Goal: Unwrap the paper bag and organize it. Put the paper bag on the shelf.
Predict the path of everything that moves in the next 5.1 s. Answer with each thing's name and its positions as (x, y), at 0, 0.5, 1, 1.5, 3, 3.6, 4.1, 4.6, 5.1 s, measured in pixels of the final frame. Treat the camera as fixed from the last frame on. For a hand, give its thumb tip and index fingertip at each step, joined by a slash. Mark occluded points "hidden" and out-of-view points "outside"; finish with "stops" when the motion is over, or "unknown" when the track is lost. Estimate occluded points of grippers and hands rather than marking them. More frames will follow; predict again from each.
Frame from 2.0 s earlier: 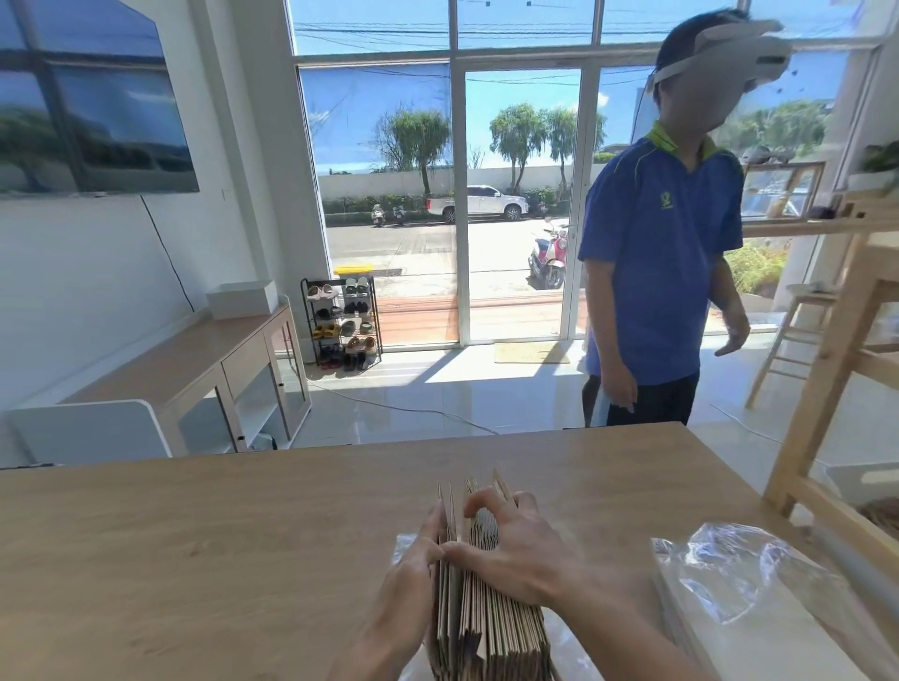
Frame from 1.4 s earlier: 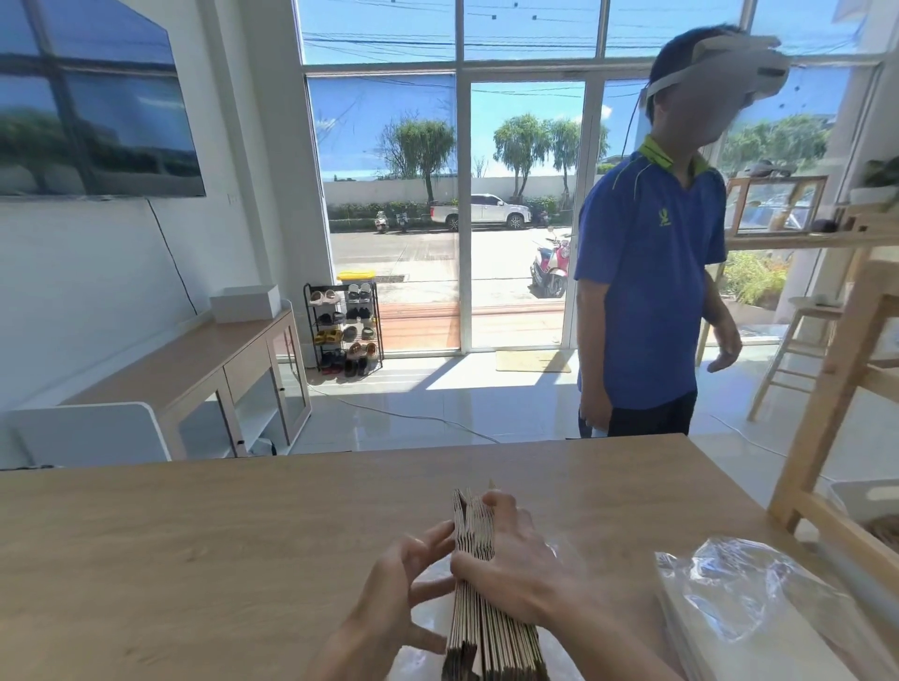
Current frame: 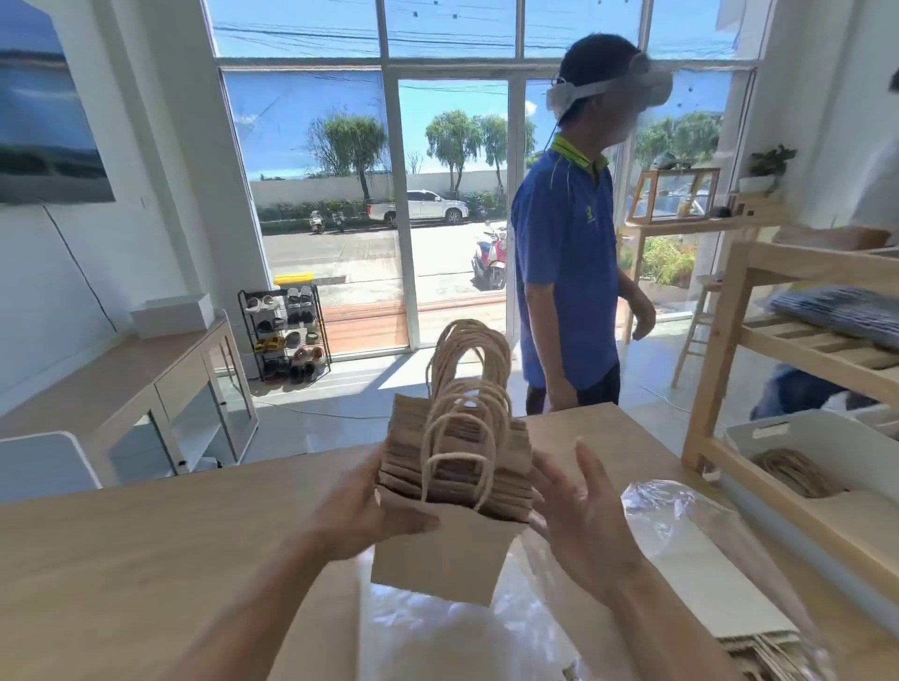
stack of small brown paper bags: (449, 506) (456, 535) (456, 535) (486, 497) outside outside outside outside outside
left hand: (436, 529)/(429, 466) (461, 541)/(428, 501) (450, 538)/(426, 499) (474, 475)/(453, 463) outside outside outside outside outside
right hand: (569, 444)/(503, 451) (530, 458)/(478, 472) (529, 459)/(482, 471) (570, 432)/(511, 435) outside outside outside outside outside

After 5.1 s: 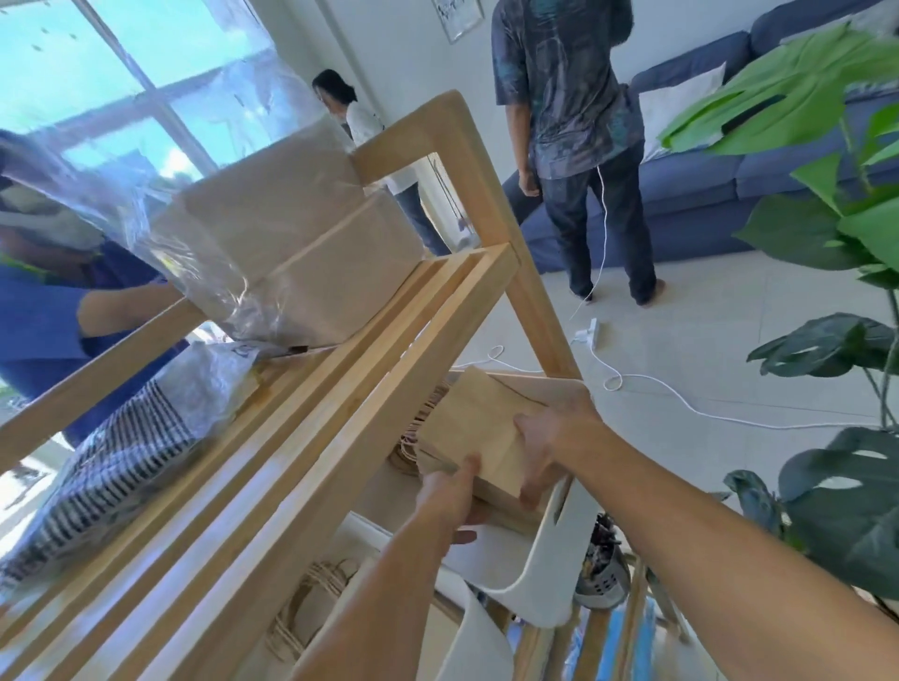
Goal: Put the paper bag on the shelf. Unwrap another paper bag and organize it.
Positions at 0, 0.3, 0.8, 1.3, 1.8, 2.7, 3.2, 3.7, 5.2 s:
stack of small brown paper bags: (485, 438) (485, 445) (406, 549) hidden hidden hidden hidden hidden hidden
left hand: (475, 449)/(471, 476) (469, 459)/(454, 474) outside unknown
right hand: (525, 489)/(527, 428) (505, 492)/(525, 440) (424, 542)/(443, 564) unknown

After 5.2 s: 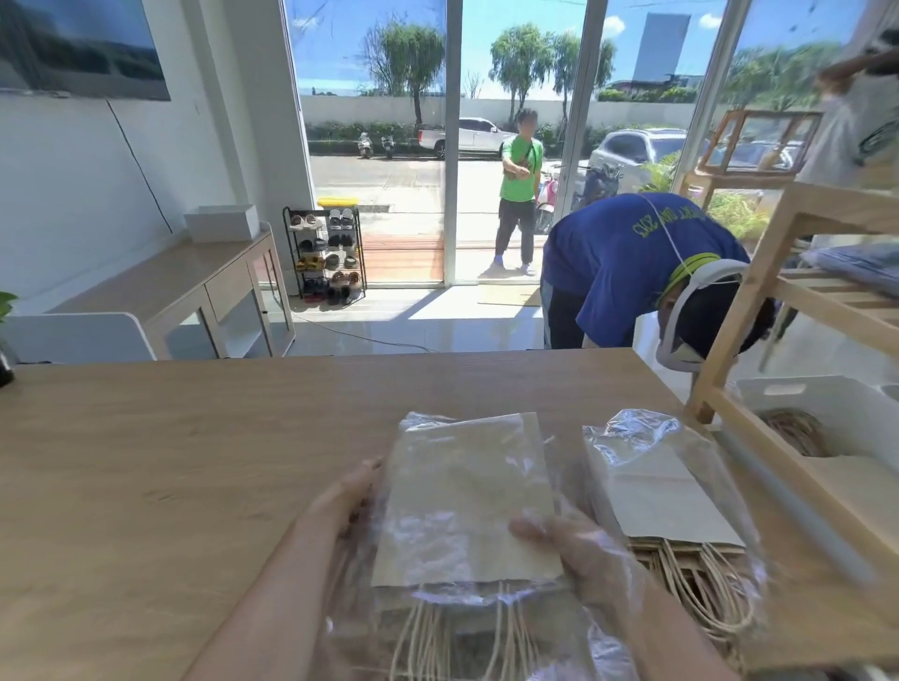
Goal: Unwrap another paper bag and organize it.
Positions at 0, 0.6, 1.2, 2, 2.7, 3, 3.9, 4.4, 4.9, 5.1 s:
stack of wide brown paper bags: (466, 506) (527, 476) (585, 382) (457, 448) (443, 457) (439, 449) (416, 435) (422, 445) stops
clear plastic pack of wide bags: (466, 548) (431, 521) (462, 519) (447, 461) stops
left hand: (386, 466)/(397, 488) (368, 433)/(341, 432) (483, 574)/(421, 489) (398, 472)/(395, 475) (417, 406)/(434, 423) (407, 423)/(414, 441) (426, 389)/(390, 342) (413, 392)/(406, 351) (409, 393)/(406, 354) (405, 393)/(400, 354)
right hand: (499, 542)/(495, 513) (579, 502)/(579, 468) (622, 384)/(615, 357) (479, 428)/(492, 405) (420, 397)/(463, 387) (442, 364)/(434, 393) (443, 380)/(425, 352) (438, 371)/(418, 371) (426, 363)/(414, 345) (433, 366)/(419, 371)

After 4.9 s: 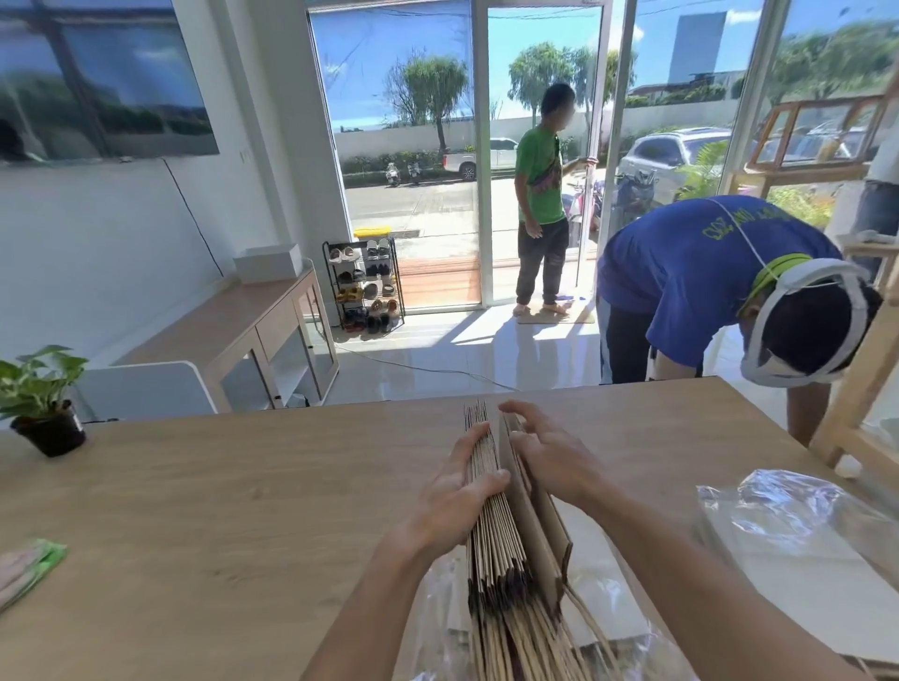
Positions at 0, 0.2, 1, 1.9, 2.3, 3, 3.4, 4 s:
stack of wide brown paper bags: (508, 520) (510, 524) (506, 523) (511, 527) (513, 526) (515, 531) (517, 532) (523, 537)
right hand: (514, 427)/(495, 404) (522, 430)/(505, 437) (508, 429)/(496, 438) (502, 433)/(493, 442) (491, 445)/(501, 440) (489, 444)/(503, 448) (496, 449)/(498, 438) (496, 453)/(498, 449)

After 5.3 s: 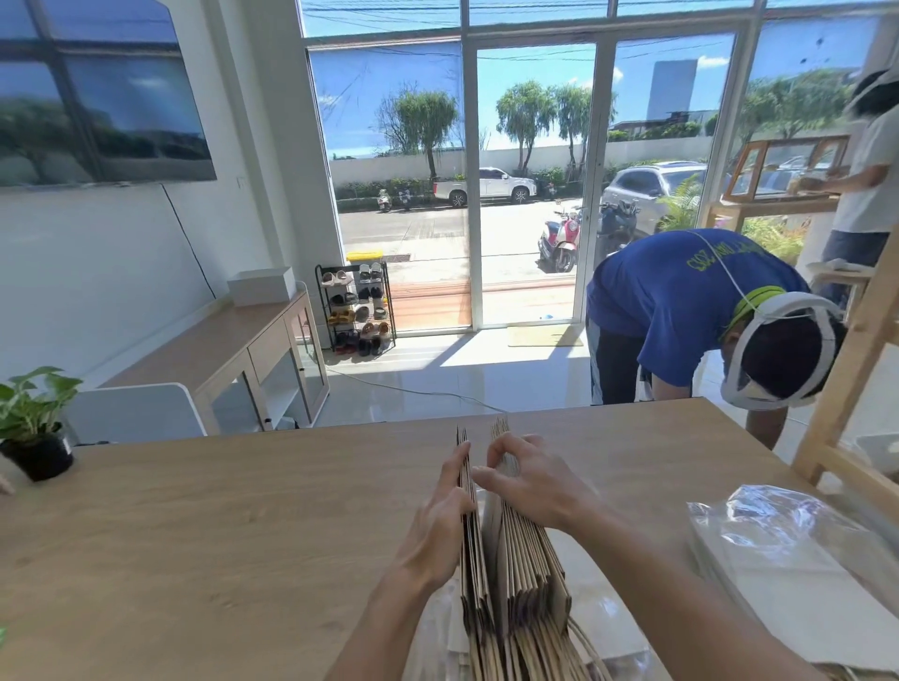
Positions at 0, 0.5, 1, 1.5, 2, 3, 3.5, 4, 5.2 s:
stack of wide brown paper bags: (513, 555) (507, 554) (501, 557) (498, 556) (497, 558) (495, 545) hidden hidden (526, 528)
left hand: (470, 498)/(471, 437) (468, 499)/(469, 437) (456, 502)/(462, 440) (456, 503)/(461, 437) (448, 502)/(454, 441) (461, 522)/(474, 446) unknown
right hand: (474, 469)/(485, 464) (471, 477)/(478, 462) (462, 472)/(473, 474) (456, 472)/(465, 477) (468, 474)/(461, 456) (496, 458)/(495, 480) unknown

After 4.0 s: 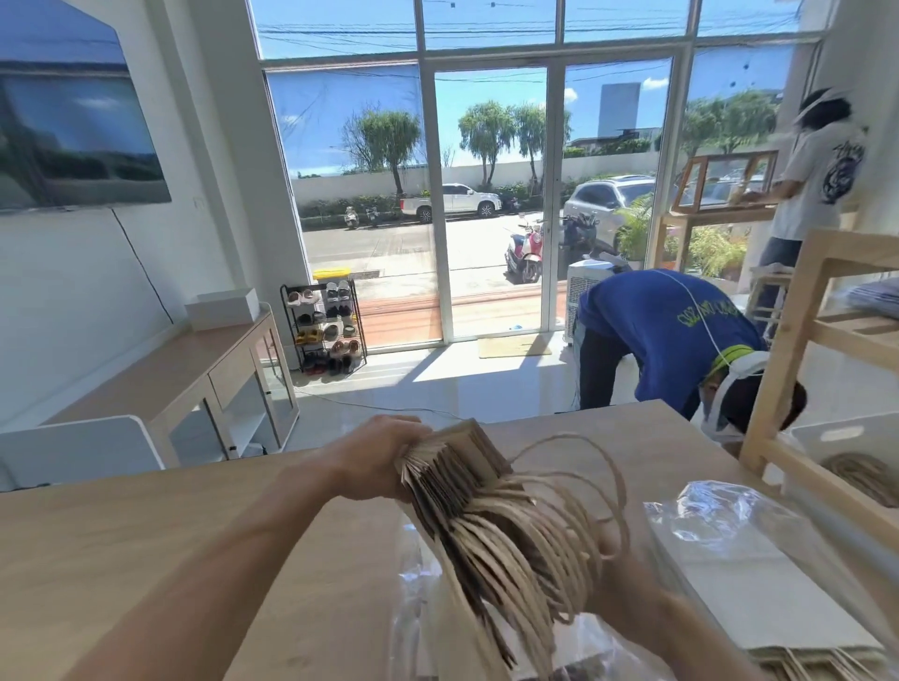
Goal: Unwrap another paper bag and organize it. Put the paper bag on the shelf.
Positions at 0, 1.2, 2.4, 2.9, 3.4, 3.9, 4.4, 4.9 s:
stack of wide brown paper bags: hidden (486, 541) (473, 552) (474, 552) (480, 512) (644, 481) outside hidden

